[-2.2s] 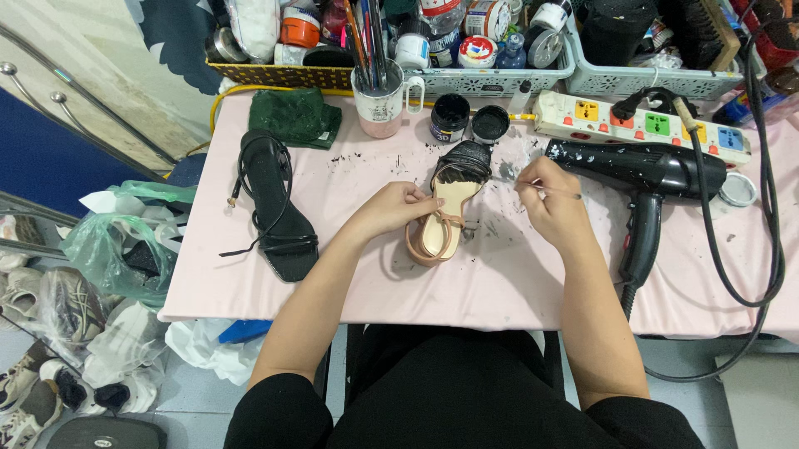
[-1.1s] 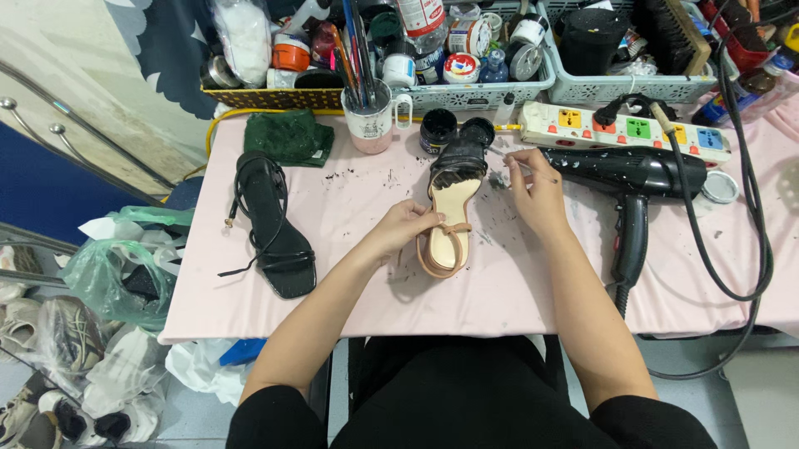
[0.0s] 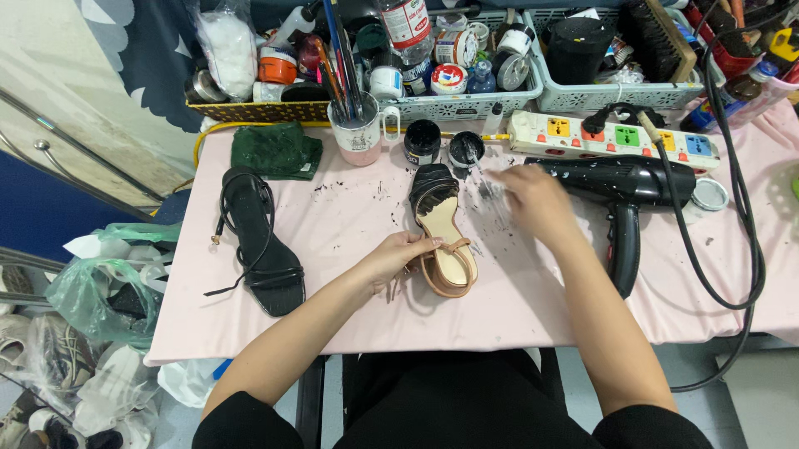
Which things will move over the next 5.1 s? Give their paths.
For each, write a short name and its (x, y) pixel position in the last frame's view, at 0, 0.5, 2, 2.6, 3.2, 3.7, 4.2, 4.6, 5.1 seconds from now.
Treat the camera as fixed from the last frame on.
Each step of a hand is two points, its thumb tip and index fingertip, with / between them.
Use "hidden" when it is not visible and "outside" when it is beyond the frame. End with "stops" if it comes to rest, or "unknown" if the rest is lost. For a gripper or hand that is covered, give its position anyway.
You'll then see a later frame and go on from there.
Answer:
tan heeled sandal with black-painted toe: (441, 229) (438, 228) (442, 230) (443, 227) (445, 236) (445, 218) (453, 212) (453, 209) (452, 204)
thin paintbrush: (487, 183) (482, 200) stops
black hair dryer: (623, 185) (618, 183) (534, 170) (544, 146) (540, 149) (626, 188) (640, 219) (642, 221) (621, 142)
left hand: (439, 239)/(438, 252) (437, 238)/(438, 251) (433, 240)/(430, 247) (434, 238)/(434, 249) (437, 250)/(438, 257) (446, 258)/(449, 246) (454, 259)/(452, 249) stops
right hand: (507, 191)/(489, 174) (599, 225)/(654, 214) (560, 224)/(574, 196) (573, 202)/(585, 177) (576, 204)/(583, 173) (598, 225)/(639, 189) (622, 248)/(660, 207) (650, 241)/(662, 209) (616, 192)/(658, 138)

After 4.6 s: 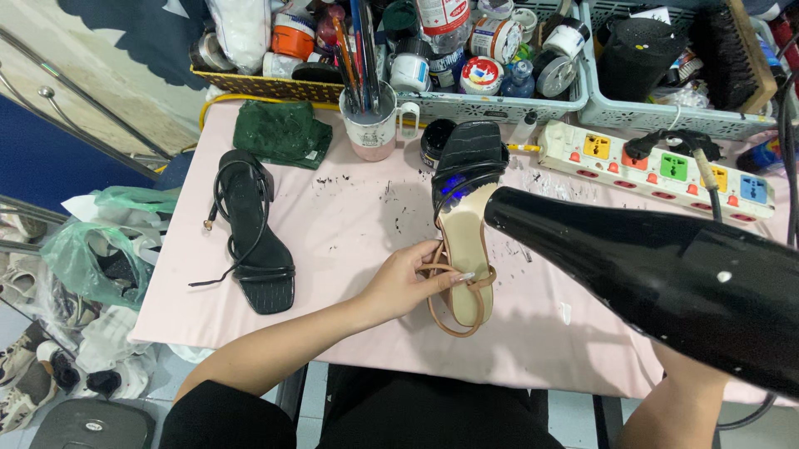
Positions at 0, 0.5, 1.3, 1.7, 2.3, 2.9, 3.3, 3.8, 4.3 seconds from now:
tan heeled sandal with black-painted toe: (464, 226) (463, 222) (460, 224) (455, 225) (457, 229) (463, 232) (464, 232) (461, 235) (458, 241)
black hair dryer: (680, 281) (679, 195) (667, 187) (683, 183) (672, 206) (692, 204) (671, 205) (667, 202) (681, 213)
left hand: (459, 280)/(457, 264) (458, 280)/(448, 261) (457, 278)/(439, 265) (452, 278)/(435, 266) (452, 276)/(445, 267) (454, 270)/(461, 263) (455, 273)/(458, 258) (453, 274)/(455, 259) (449, 271)/(456, 267)
right hand: (684, 300)/(706, 263) (656, 242)/(726, 193) (657, 238)/(713, 191) (663, 245)/(716, 200) (651, 248)/(696, 205) (656, 261)/(696, 225) (640, 253)/(676, 218) (633, 246)/(678, 219) (639, 253)/(685, 230)

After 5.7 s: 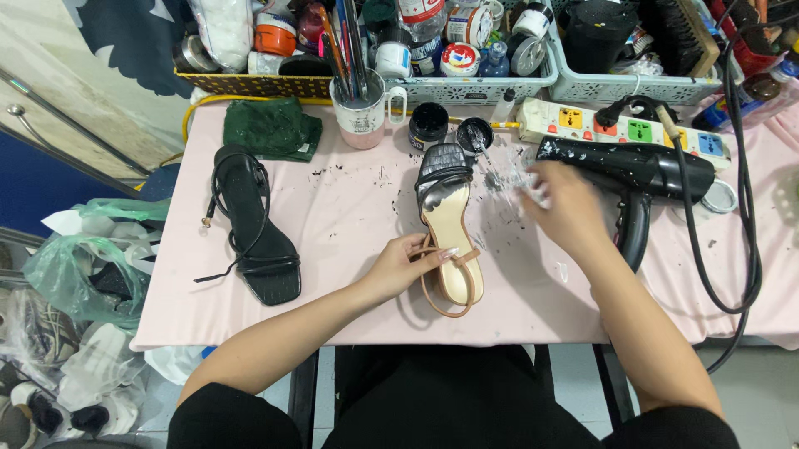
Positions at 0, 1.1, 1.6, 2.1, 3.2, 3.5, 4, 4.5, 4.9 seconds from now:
thin paintbrush: (494, 173) (521, 131) (513, 127) (535, 135) (493, 187) (493, 189) (493, 189) (503, 186) (495, 195)
left hand: (445, 256)/(449, 250) (442, 241)/(446, 247) stops
right hand: (522, 200)/(534, 177) (509, 132)/(520, 131) (505, 130)/(517, 136) (517, 129)/(523, 130) (484, 187)/(488, 189) (489, 185)/(493, 187) (486, 187)/(492, 189) (490, 184)/(499, 187) (485, 192)/(494, 193)

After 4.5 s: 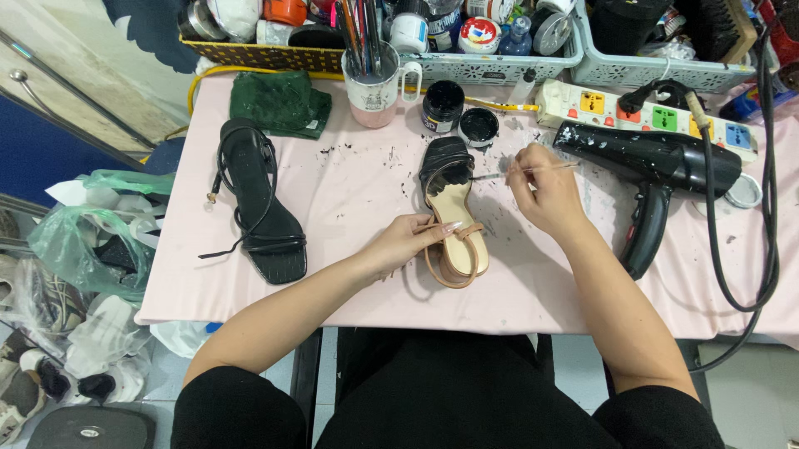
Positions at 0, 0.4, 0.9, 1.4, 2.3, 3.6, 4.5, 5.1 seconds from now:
thin paintbrush: (522, 171) (514, 180) (506, 182) (510, 183) (524, 178) (518, 183) (568, 157) (527, 115)
small white jar of black paint: (478, 127) (478, 127) (478, 127) (478, 127) (478, 127) (478, 127) (478, 127) (495, 137)
right hand: (504, 168)/(514, 172) (499, 177)/(509, 178) (492, 177)/(504, 178) (500, 174)/(512, 177) (507, 176)/(519, 176) (504, 180)/(513, 182) (549, 144)/(554, 151) (515, 110)/(527, 113)

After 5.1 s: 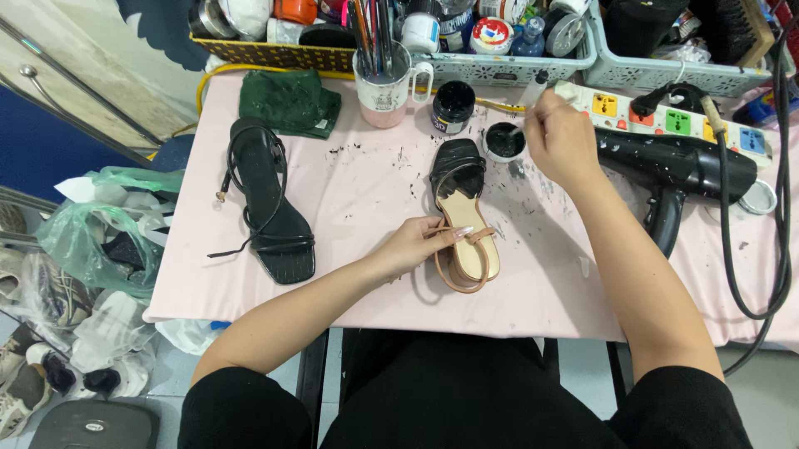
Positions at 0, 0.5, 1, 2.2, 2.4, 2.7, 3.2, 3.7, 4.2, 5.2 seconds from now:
thin paintbrush: (537, 121) (564, 134) (508, 179) (518, 174) (518, 173) (523, 172) (519, 171) (518, 180) (520, 200) (523, 186)
right hand: (525, 115)/(537, 118) (550, 128)/(560, 136) (483, 181)/(490, 182) (494, 175)/(502, 181) (493, 173)/(502, 179) (498, 173)/(507, 179) (499, 168)/(507, 174) (496, 173)/(508, 179) stops

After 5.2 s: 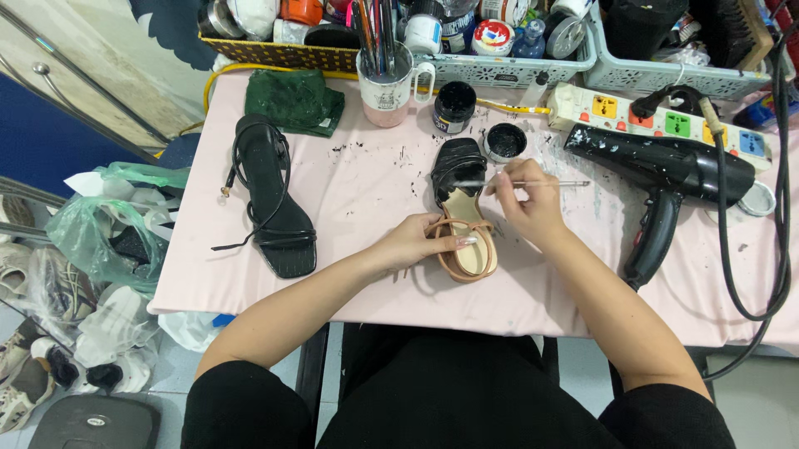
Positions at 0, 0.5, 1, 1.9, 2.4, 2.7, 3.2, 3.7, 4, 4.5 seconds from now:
thin paintbrush: (521, 183) (523, 179) (535, 181) (538, 171) (530, 190) (525, 197) (523, 200) (517, 207) (510, 210) (528, 185)
right hand: (499, 172)/(508, 180) (505, 168)/(518, 181) (514, 163)/(526, 176) (523, 158)/(532, 170) (530, 190)/(538, 188) (518, 196)/(531, 194) (516, 197)/(528, 196) (503, 197)/(512, 196) (498, 205)/(510, 203) (507, 178)/(516, 178)

